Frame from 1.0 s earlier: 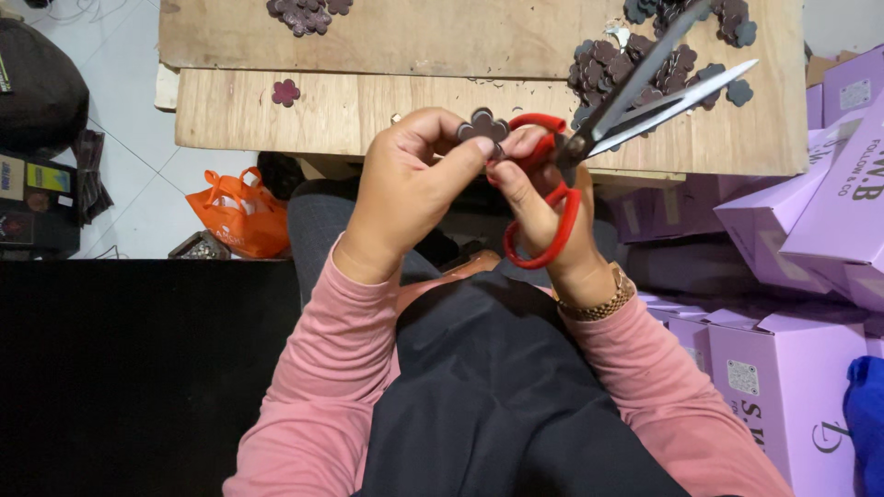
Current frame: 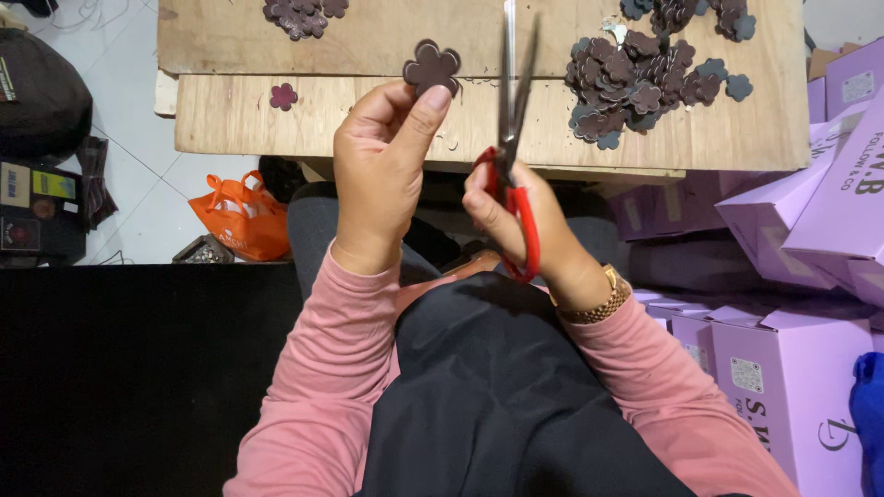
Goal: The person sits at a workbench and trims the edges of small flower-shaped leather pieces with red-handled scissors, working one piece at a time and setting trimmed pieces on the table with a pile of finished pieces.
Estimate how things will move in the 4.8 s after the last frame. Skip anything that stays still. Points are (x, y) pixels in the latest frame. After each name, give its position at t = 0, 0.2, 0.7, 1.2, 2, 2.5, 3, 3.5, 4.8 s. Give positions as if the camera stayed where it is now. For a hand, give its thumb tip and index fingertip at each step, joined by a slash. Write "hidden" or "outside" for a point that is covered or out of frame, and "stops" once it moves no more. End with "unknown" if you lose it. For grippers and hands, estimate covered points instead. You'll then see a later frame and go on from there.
red-handled scissors: (507, 155) (480, 175) (500, 170) (500, 174) (502, 171) (503, 171) (600, 140) (622, 122) (516, 183)
dark brown leather flower: (431, 68) (439, 67) (479, 103) (483, 113) (479, 115) (476, 111) (503, 144) (509, 136) (494, 155)
left hand: (439, 97)/(444, 95) (446, 98)/(449, 90) (481, 128)/(484, 131) (481, 135)/(480, 139) (478, 137)/(476, 141) (472, 135)/(476, 134) (494, 169)/(494, 165) (505, 160)/(502, 156) (482, 145)/(489, 139)
right hand: (468, 197)/(475, 188) (447, 216)/(457, 200) (466, 208)/(464, 176) (472, 206)/(469, 186) (483, 205)/(473, 194) (498, 216)/(477, 199) (521, 160)/(535, 143) (538, 142)/(565, 127) (481, 223)/(478, 189)

